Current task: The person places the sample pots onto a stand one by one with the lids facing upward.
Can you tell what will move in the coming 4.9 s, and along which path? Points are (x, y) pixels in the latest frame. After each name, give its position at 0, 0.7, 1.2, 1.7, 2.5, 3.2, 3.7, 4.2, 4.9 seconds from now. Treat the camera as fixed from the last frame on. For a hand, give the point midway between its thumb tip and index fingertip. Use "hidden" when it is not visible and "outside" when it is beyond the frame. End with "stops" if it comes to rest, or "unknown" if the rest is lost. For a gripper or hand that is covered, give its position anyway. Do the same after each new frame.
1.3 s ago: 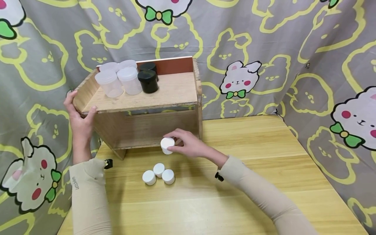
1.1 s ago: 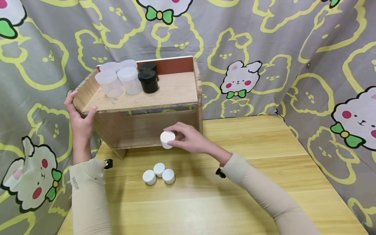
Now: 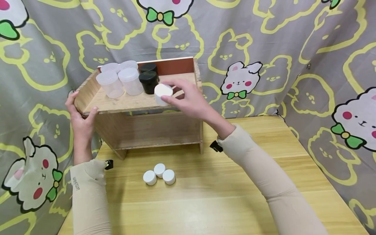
small white sample pot: (163, 95) (163, 68) (164, 68) (165, 70) (164, 73) stops
right hand: (161, 90) (162, 63) (163, 62) (164, 64) (164, 68) (165, 65) (160, 73) (157, 98) (156, 136)

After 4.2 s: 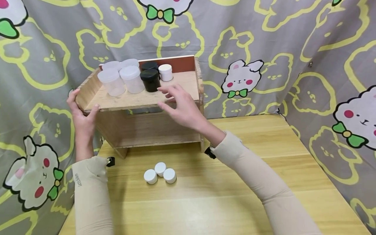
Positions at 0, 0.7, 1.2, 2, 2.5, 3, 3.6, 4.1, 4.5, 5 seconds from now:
small white sample pot: (170, 176) (170, 176) (170, 176) (169, 176) (169, 175) (169, 173) (167, 161) (165, 151) (163, 134) (161, 113)
right hand: (158, 96) (157, 135) (163, 163) (167, 176) (167, 176) (167, 173) (165, 161) (164, 150) (162, 133) (161, 109)

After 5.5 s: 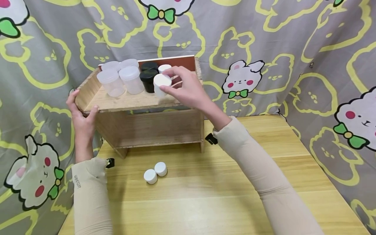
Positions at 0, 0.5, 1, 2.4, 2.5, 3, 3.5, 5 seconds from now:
small white sample pot: (162, 86) (164, 70) (166, 74) (166, 79) stops
right hand: (161, 80) (163, 66) (164, 71) (165, 73) (165, 72) (159, 79) (154, 112) (159, 171)

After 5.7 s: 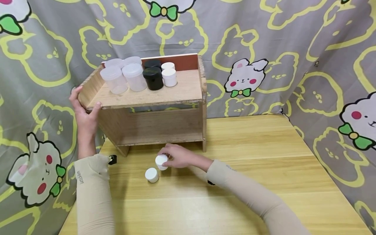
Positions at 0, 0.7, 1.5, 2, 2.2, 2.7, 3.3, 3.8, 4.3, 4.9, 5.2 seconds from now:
small white sample pot: (162, 162) (171, 136) (175, 120) (181, 88) (182, 80) (183, 66) (182, 64) (182, 67) (182, 72) stops
right hand: (160, 162) (170, 136) (174, 120) (181, 85) (182, 77) (183, 62) (182, 59) (182, 62) stops

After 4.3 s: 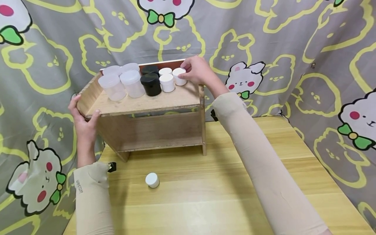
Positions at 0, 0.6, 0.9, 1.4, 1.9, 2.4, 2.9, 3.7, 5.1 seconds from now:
small white sample pot: (152, 180) (152, 180) (152, 180) (152, 180) (152, 180) (152, 180) (152, 180) (152, 181) (153, 145)
right hand: (180, 71) (180, 70) (180, 68) (180, 66) (174, 97) (159, 124) (148, 157) (150, 182) (152, 144)

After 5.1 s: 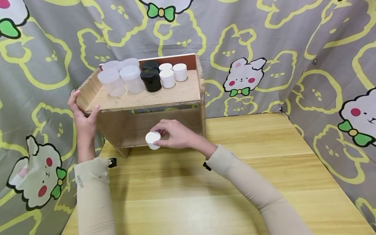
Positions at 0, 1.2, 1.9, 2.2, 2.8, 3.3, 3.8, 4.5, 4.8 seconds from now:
small white sample pot: (153, 140) (169, 102) (179, 80) (180, 76) stops
right hand: (152, 140) (169, 100) (179, 78) (181, 73) stops

